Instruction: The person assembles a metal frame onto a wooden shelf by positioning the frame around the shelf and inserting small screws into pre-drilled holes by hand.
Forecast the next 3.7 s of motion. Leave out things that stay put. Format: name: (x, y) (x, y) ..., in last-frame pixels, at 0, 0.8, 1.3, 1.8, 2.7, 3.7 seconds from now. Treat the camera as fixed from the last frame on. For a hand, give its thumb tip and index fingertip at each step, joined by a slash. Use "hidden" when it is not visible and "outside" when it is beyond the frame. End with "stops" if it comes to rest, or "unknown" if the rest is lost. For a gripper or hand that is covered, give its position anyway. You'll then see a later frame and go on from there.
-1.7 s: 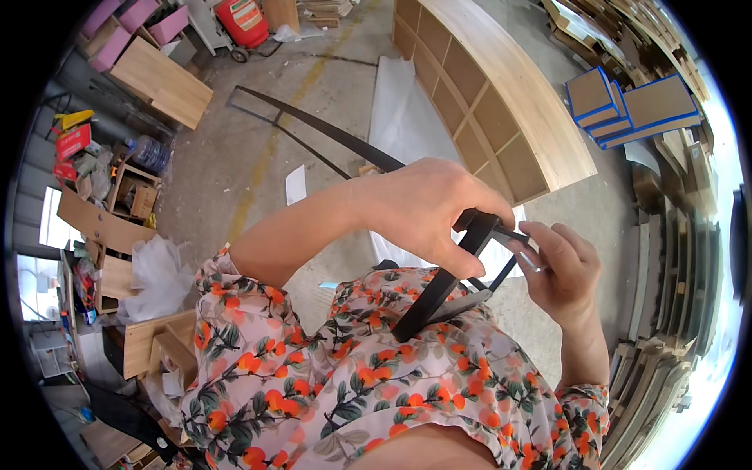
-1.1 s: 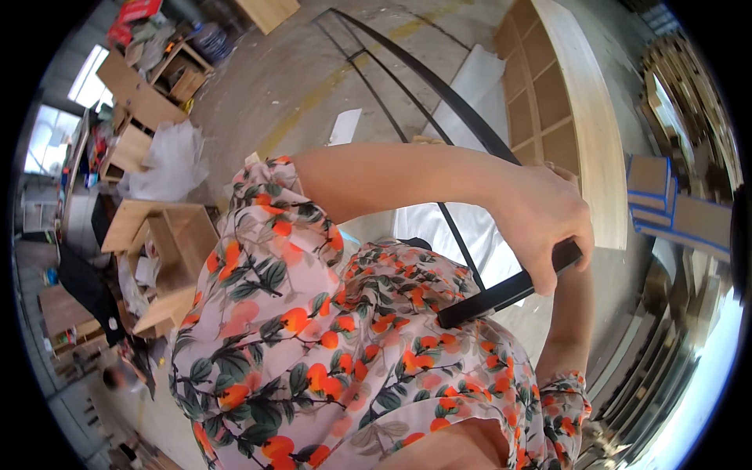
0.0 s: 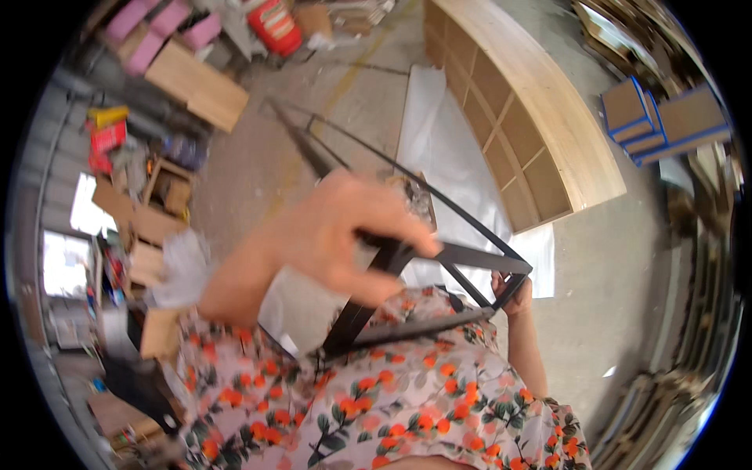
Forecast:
black metal frame: (417, 223) (403, 249) (387, 241) (332, 249) (259, 251) (279, 297)
left hand: (389, 282)/(422, 247) (369, 339)/(408, 323) (283, 328)/(293, 281) (246, 377)/(227, 348) (370, 206)/(373, 180) (346, 262)/(366, 253)
right hand: (517, 264)/(506, 259) (478, 286)/(468, 283) (507, 233)/(489, 242) (489, 143)/(474, 168) (405, 212)/(388, 226) (405, 261)/(385, 273)

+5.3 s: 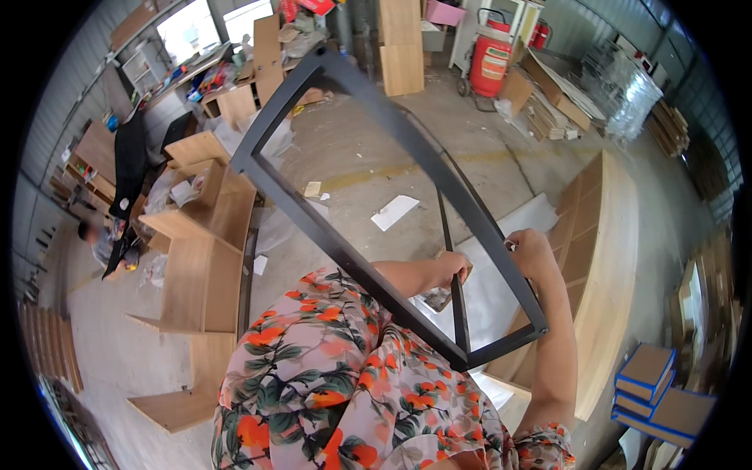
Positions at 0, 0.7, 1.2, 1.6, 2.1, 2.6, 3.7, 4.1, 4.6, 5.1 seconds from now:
black metal frame: (417, 211) (526, 287) (531, 277) (516, 325) (515, 317) (526, 322) (591, 294) (577, 311) (543, 324) (505, 317)
left hand: (465, 265)/(460, 269) (470, 251)/(464, 255) (453, 222)/(445, 227) (487, 221)/(479, 224) (506, 229)/(499, 231) (530, 222)/(520, 225) (627, 249)/(613, 247) (600, 273)/(587, 269) (585, 246)/(573, 249) (553, 232)/(546, 240)
right hand: (506, 256)/(508, 249) (515, 325)/(513, 317) (496, 355)/(496, 343) (503, 368)/(499, 363) (480, 386)/(477, 380) (453, 411)/(454, 402) (436, 408)/(441, 403) (414, 410)/(420, 406) (462, 400)/(461, 394) (451, 405)/(450, 400)

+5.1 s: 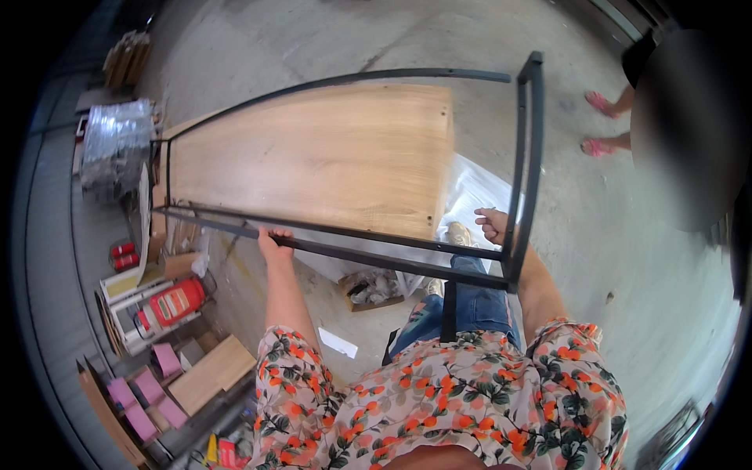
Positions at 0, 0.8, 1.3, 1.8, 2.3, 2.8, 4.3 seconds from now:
black metal frame: (364, 211) (340, 193) (318, 171) (342, 148) (325, 167) (312, 168) (362, 162)
left hand: (258, 226)/(269, 231) (304, 198)/(304, 197) (292, 183)/(289, 182) (361, 176)/(343, 159) (410, 216)/(398, 201) (373, 222)/(365, 212) (436, 213)/(427, 206)
right hand: (482, 213)/(478, 215) (501, 212)/(492, 210) (475, 168)/(469, 173) (488, 181)/(484, 185) (444, 207)/(437, 214) (388, 212)/(381, 223) (449, 207)/(449, 213)

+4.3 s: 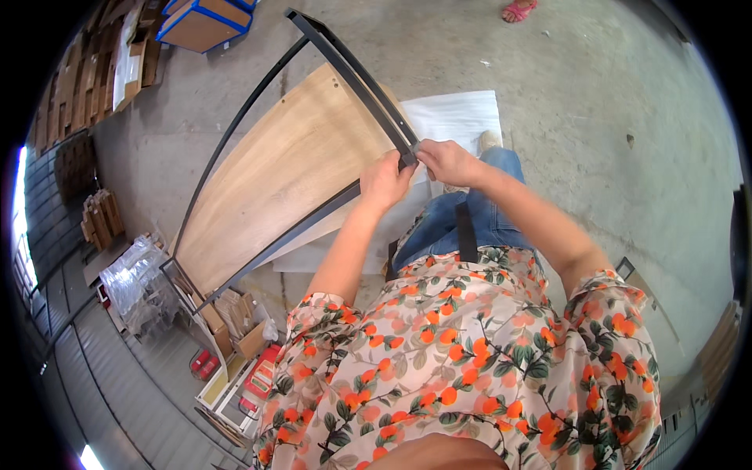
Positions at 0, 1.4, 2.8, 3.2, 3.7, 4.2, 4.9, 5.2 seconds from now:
black metal frame: (311, 170) (306, 187) (284, 189) (289, 206) (306, 212) (306, 207) stops
silver hex key: hidden hidden (434, 179) (432, 188) (429, 200) (433, 210) (435, 203) (422, 186)
small black screw: hidden hidden (426, 177) (425, 186) (422, 198) (423, 205) stops
left hand: (413, 168)/(400, 167) (407, 189)/(395, 194) (417, 173)/(403, 178) (416, 182)/(407, 180) (413, 194)/(399, 199) stops
right hand: (420, 155)/(425, 160) (417, 168)/(411, 162) (437, 181)/(432, 177) (428, 187)/(421, 167) (437, 204)/(432, 201) (445, 221)/(431, 221) (450, 206)/(436, 205) (437, 183)/(423, 183)

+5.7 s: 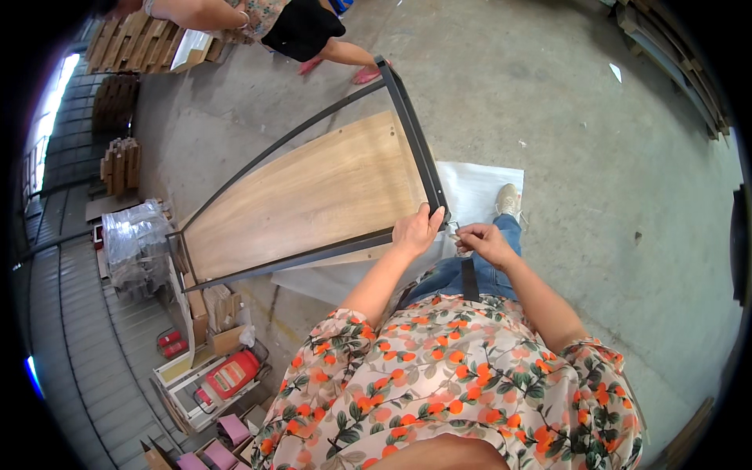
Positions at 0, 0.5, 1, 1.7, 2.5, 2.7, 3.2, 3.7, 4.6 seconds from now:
black metal frame: (323, 200) (341, 200) (340, 195) stops
silver hex key: (454, 235) (451, 218) (454, 222) hidden hidden (461, 226) hidden hidden (473, 233)
left hand: (441, 212)/(426, 217) (440, 210)/(424, 216) (441, 209)/(424, 216) (442, 212)/(428, 230) (446, 220)/(434, 233) (443, 220)/(431, 234) (438, 232)/(424, 232) (442, 230)/(431, 227) (445, 227)/(434, 226)
right hand: (462, 237)/(457, 236) (453, 221)/(449, 212) (452, 223)/(450, 212) (460, 233)/(453, 227) (465, 205)/(462, 209) (452, 223)/(452, 227) (451, 226)/(449, 220) (450, 217)/(452, 222) (452, 217)/(457, 225)

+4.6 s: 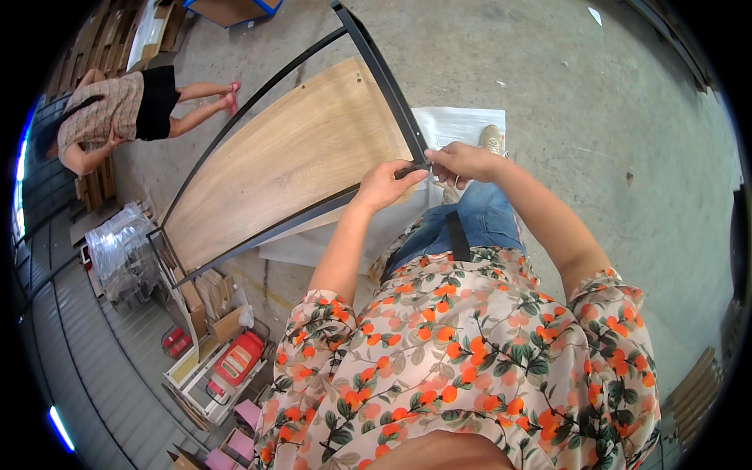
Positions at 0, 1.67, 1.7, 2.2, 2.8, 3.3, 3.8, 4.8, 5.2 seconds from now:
black metal frame: (300, 159) (259, 227) (259, 227) (259, 227) (259, 227) (259, 227) hidden hidden hidden
small black screw: hidden hidden hidden hidden (377, 306) (377, 306) (382, 280) (405, 291) hidden
left hand: (424, 176)/(413, 176) (453, 279)/(464, 276) (461, 282)/(471, 280) (432, 317)/(422, 320) (403, 337)/(391, 345) (436, 303)/(435, 305) (436, 314)/(432, 319) (437, 316)/(432, 319) (428, 253)/(436, 254)
right hand: (431, 165)/(438, 172) (415, 208)/(415, 210) (419, 209)/(420, 210) (410, 190)/(410, 188) (394, 183)/(395, 180) (368, 277)/(368, 275) (383, 279)/(382, 277) (408, 288)/(406, 285) (405, 157)/(409, 152)

